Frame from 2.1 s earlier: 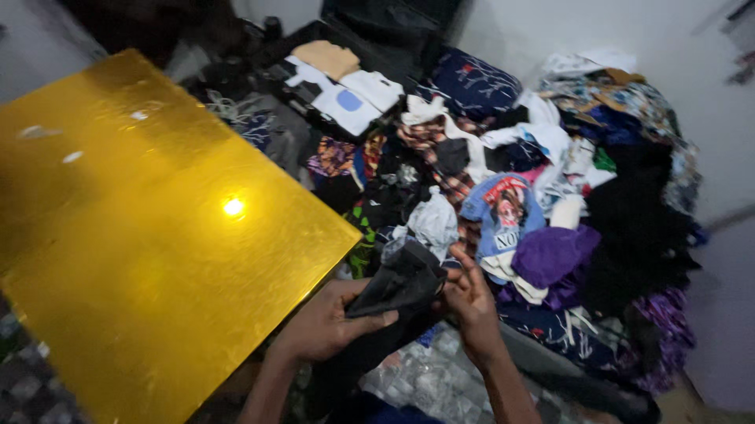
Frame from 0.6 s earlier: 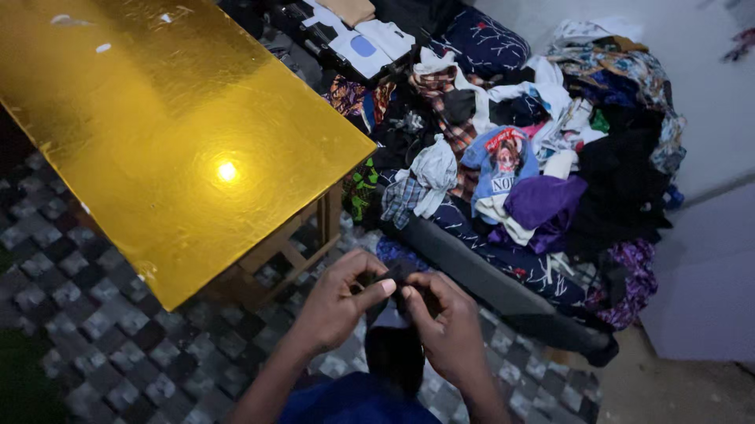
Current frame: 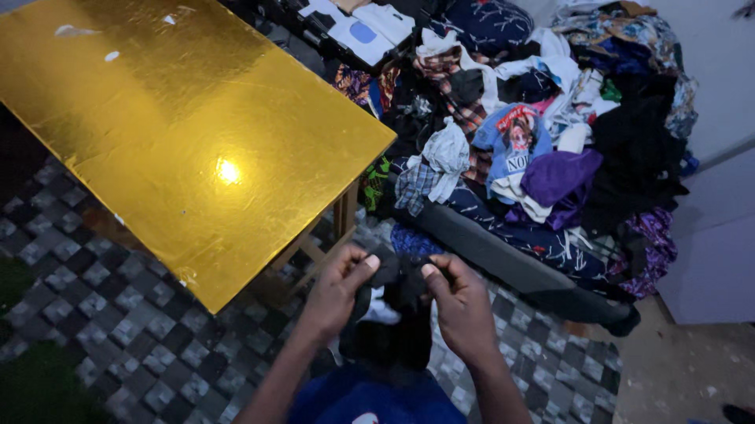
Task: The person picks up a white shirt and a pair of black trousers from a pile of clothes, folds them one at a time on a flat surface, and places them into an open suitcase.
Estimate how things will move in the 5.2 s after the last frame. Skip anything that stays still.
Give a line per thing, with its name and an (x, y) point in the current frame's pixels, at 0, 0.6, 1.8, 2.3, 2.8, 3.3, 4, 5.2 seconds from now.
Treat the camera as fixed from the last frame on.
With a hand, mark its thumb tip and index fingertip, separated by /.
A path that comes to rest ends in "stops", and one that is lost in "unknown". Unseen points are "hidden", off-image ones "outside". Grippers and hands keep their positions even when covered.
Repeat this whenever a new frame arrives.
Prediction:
black trousers: (395, 320) (404, 295) (432, 266) (409, 295) (403, 288) (405, 298) (423, 313) (370, 265)
left hand: (372, 265)/(373, 270) (375, 266)/(394, 268) (418, 307)/(393, 279) (375, 271)/(361, 226) (374, 265)/(369, 245) (369, 290)/(383, 268) (416, 283)/(411, 266) (289, 275)/(280, 268)
right hand: (426, 271)/(422, 267) (418, 256)/(414, 253) (480, 238)/(491, 209) (476, 267)/(474, 252) (458, 258)/(450, 242) (452, 258)/(442, 252) (436, 267)/(438, 252) (491, 205)/(486, 179)

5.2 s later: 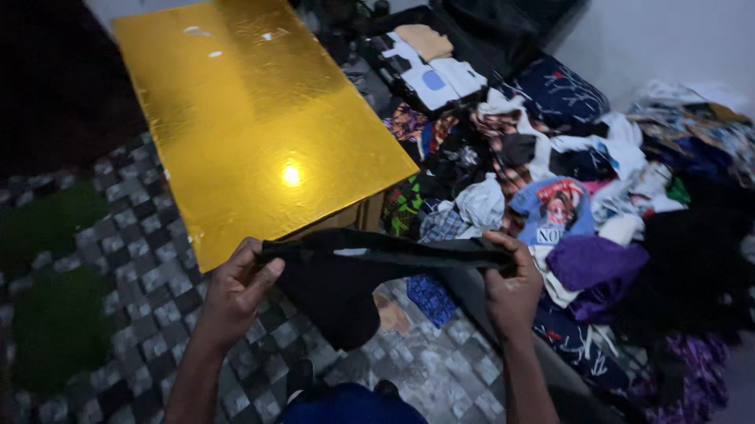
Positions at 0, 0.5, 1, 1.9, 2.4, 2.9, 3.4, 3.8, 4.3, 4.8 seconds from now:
black trousers: (354, 280) (348, 283) (226, 131) (232, 109) (234, 104) (251, 97) (239, 65) (222, 45) (244, 75) (242, 85)
left hand: (279, 263)/(275, 254) (264, 294)/(271, 278) (73, 85)/(98, 93) (187, 85)/(166, 67) (191, 85)/(176, 63) (202, 85)/(196, 61) (213, 90)/(211, 66) (184, 21)/(206, 27) (219, 56)/(229, 44) (226, 67)/(229, 43)
right hand: (492, 265)/(492, 237) (467, 224)/(469, 208) outside (263, 121)/(277, 111) (312, 225)/(336, 237) (330, 249)/(329, 242) (301, 145)/(310, 141) (243, 103)/(256, 102) (305, 158)/(327, 165) (273, 156)/(301, 167)

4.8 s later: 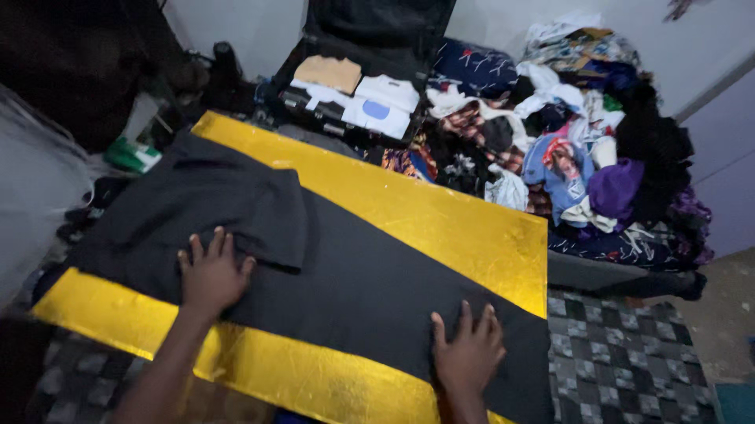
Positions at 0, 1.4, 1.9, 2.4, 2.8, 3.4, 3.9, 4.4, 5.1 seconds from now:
black trousers: (313, 271) (267, 276) (245, 267) (266, 275) (272, 285) (284, 259) (279, 269) (281, 257) (278, 289)
left hand: (255, 262)/(229, 231) (154, 219)/(156, 251) (157, 209)/(168, 218) (177, 228)/(163, 257) (170, 230)/(153, 258) (333, 269)/(331, 254) (384, 364)/(380, 354) (327, 334)/(329, 323) (234, 261)/(230, 243)
right hand: (437, 319)/(468, 305) (243, 239)/(254, 221) (228, 200)/(232, 188) (326, 270)/(347, 255) (470, 334)/(504, 326) (490, 312)/(518, 304) (394, 296)/(423, 273) (348, 337)/(370, 285) (576, 396)/(565, 384)

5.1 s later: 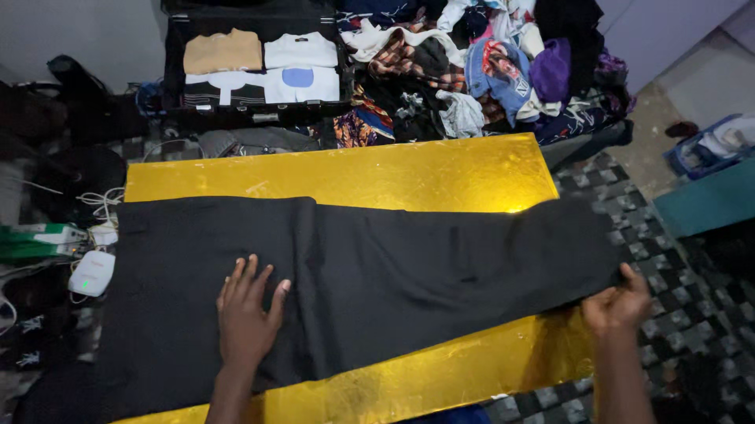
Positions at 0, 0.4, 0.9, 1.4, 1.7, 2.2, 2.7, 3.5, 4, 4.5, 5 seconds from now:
black trousers: (336, 289) (360, 269) (383, 256) (371, 267) (357, 268) (350, 265) (342, 257) (330, 260) (296, 266) (319, 280) (351, 308)
left hand: (284, 282)/(267, 266) (275, 266)/(261, 248) (307, 240)/(297, 227) (492, 298)/(469, 256) (487, 303)/(464, 254) (489, 308)/(465, 256) (425, 268)/(398, 230) (220, 294)/(178, 271) (175, 299)/(139, 279) (175, 306)/(146, 296) (160, 391)/(109, 409)
right hand: (623, 266)/(610, 260) (665, 248)/(644, 223) (645, 281)/(627, 273) (636, 274)/(638, 262) (621, 289)/(622, 278) (641, 281)/(645, 268) (490, 243)/(506, 218) (228, 278)/(226, 240) (205, 217)/(215, 179) (406, 334)/(434, 294) (478, 370)/(494, 320)

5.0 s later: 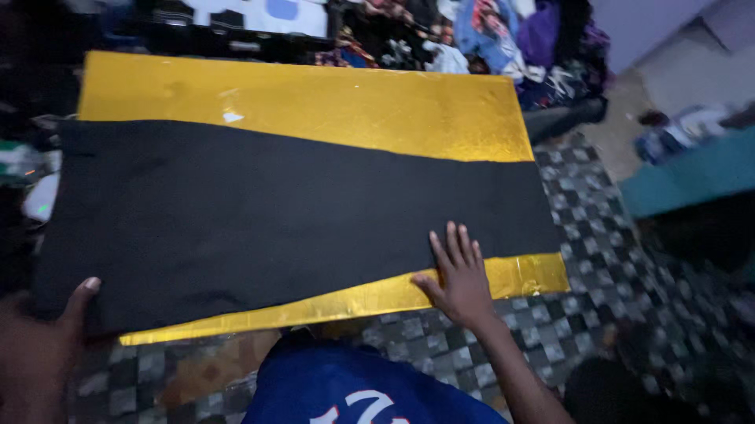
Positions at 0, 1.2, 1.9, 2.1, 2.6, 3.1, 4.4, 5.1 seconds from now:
black trousers: (295, 218) (302, 252) (288, 171) (307, 158) (302, 158) (306, 139) (295, 165) (284, 155)
left hand: (93, 290)/(41, 307) outside (60, 121)/(63, 121) (87, 109)/(80, 101) (256, 186)/(226, 154) (340, 161)/(327, 147) (188, 98)/(188, 99) (199, 79)/(179, 82)
right hand: (416, 276)/(435, 232) (593, 199)/(592, 197) (504, 125)/(500, 114) (526, 114)/(527, 102) (453, 149)/(474, 130) (381, 210)/(375, 193) (349, 98)/(352, 98) (316, 127)/(321, 111)

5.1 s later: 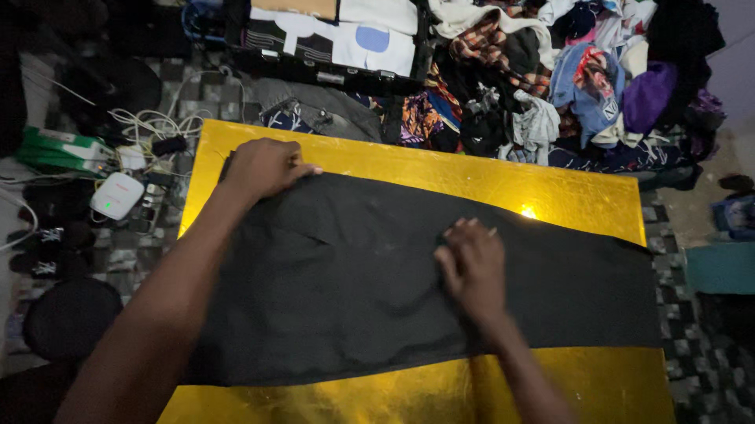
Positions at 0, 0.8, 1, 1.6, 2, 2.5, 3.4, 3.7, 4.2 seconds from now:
black trousers: (401, 277) (405, 295) (421, 294) (437, 279) (490, 293) (551, 304) (477, 311) (440, 314) (413, 298)
left hand: (318, 170)/(293, 164) (419, 387)/(412, 314) (440, 386)/(426, 311) (650, 353)/(628, 291) (708, 303)/(688, 263) (723, 323)/(710, 287) (454, 273)/(431, 252) (370, 278)/(366, 251) (261, 266)/(258, 243)
right hand: (443, 252)/(452, 233) (535, 289)/(560, 263) (613, 293)/(637, 276) (660, 300)/(642, 293) (752, 306)/(726, 289) (747, 313)/outside (539, 347)/(537, 340) (496, 339)/(496, 332) (490, 292)/(498, 284)

